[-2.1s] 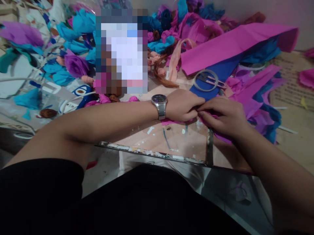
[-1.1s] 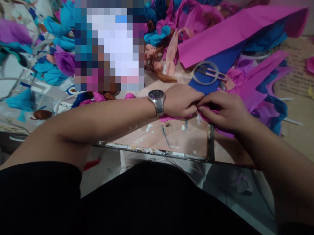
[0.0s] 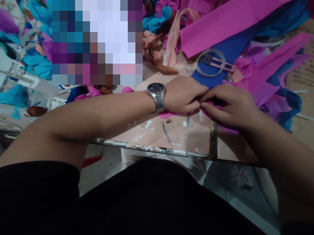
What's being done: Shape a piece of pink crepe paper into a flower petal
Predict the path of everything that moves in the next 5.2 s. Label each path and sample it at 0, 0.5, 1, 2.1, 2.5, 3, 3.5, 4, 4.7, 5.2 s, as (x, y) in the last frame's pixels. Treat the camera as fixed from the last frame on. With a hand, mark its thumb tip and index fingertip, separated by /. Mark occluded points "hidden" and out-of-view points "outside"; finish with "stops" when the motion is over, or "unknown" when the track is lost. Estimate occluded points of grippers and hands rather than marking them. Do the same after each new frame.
small piece of pink crepe paper: (202, 105) (202, 105) (201, 105) (201, 105) (203, 98) (205, 99) (205, 98) (206, 98) (210, 94) (209, 95)
left hand: (198, 103)/(198, 103) (198, 103)/(198, 103) (198, 102)/(198, 103) (198, 100)/(198, 100) (199, 94)/(202, 96) (207, 91)/(201, 96) (207, 90)/(201, 96) (207, 91)/(202, 96) (209, 93)/(205, 93) (209, 92)/(204, 94)
right hand: (201, 105)/(199, 104) (201, 106)/(199, 104) (202, 105)/(200, 104) (202, 105)/(201, 102) (208, 97)/(203, 95) (208, 96)/(205, 93) (207, 94)/(207, 91) (209, 94)/(207, 92) (211, 95)/(210, 93) (210, 95)/(209, 94)

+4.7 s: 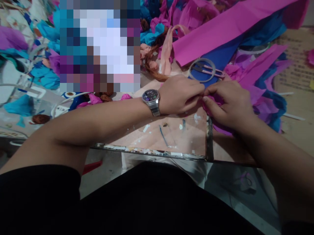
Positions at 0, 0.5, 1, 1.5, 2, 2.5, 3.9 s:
right hand: (203, 99)/(203, 98) (203, 99)/(202, 98) (204, 98)/(203, 98) (205, 95)/(204, 94) (205, 93)/(203, 90) (203, 97)/(200, 95) (201, 98)/(199, 99)

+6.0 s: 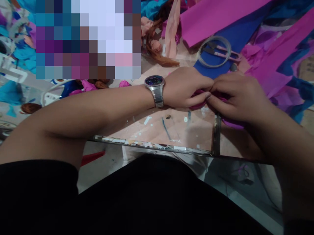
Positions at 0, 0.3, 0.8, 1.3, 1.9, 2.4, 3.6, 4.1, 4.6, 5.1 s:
left hand: (209, 94)/(202, 97) (209, 94)/(203, 97) (208, 95)/(203, 97) (208, 95)/(204, 94) (208, 96)/(204, 95) (208, 96)/(203, 94) (210, 96)/(203, 91) (210, 95)/(198, 91) (211, 94)/(198, 88) (210, 96)/(198, 91)

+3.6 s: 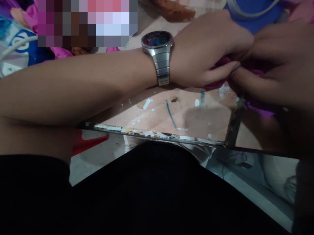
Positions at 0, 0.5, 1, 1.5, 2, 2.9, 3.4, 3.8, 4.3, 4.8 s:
small piece of pink crepe paper: (232, 67) (231, 68) (231, 66) (232, 68) (234, 62) (239, 52) (238, 55) (236, 58) (234, 61) (239, 47)
left hand: (239, 67)/(224, 62) (241, 64)/(217, 62) (244, 62)/(217, 58) (239, 66)/(217, 62) (237, 58)/(223, 58) (239, 43)/(230, 50) (228, 44)/(223, 48) unknown

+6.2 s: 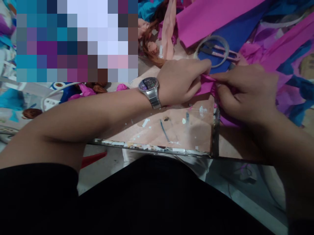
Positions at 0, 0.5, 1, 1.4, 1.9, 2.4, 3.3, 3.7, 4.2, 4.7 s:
small piece of pink crepe paper: (207, 86) (206, 87) (208, 89) (208, 90) (202, 97) (204, 95) (205, 90) (204, 91) stops
left hand: (196, 79)/(205, 75) (194, 81)/(204, 80) (208, 85)/(203, 85) (209, 85)/(201, 88) (211, 84)/(197, 89) (209, 86)/(200, 90) (208, 88)/(202, 88) (205, 89)/(204, 90) (206, 91)/(200, 92) (206, 93)/(198, 93)
right hand: (219, 83)/(206, 78) (216, 85)/(203, 82) (211, 88)/(202, 85) (214, 86)/(200, 85) (206, 94)/(200, 94) (208, 90)/(202, 91) (209, 89)/(205, 88) (205, 94)/(202, 97) (204, 94)/(210, 100) (204, 96)/(217, 100)

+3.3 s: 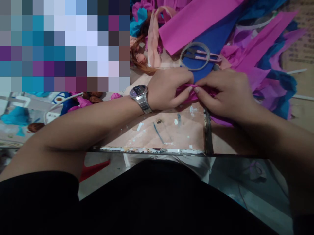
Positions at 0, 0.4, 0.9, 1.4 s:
right hand: (195, 90)/(192, 90) (192, 95)/(191, 98) (192, 95)/(199, 100) (191, 97)/(204, 100)

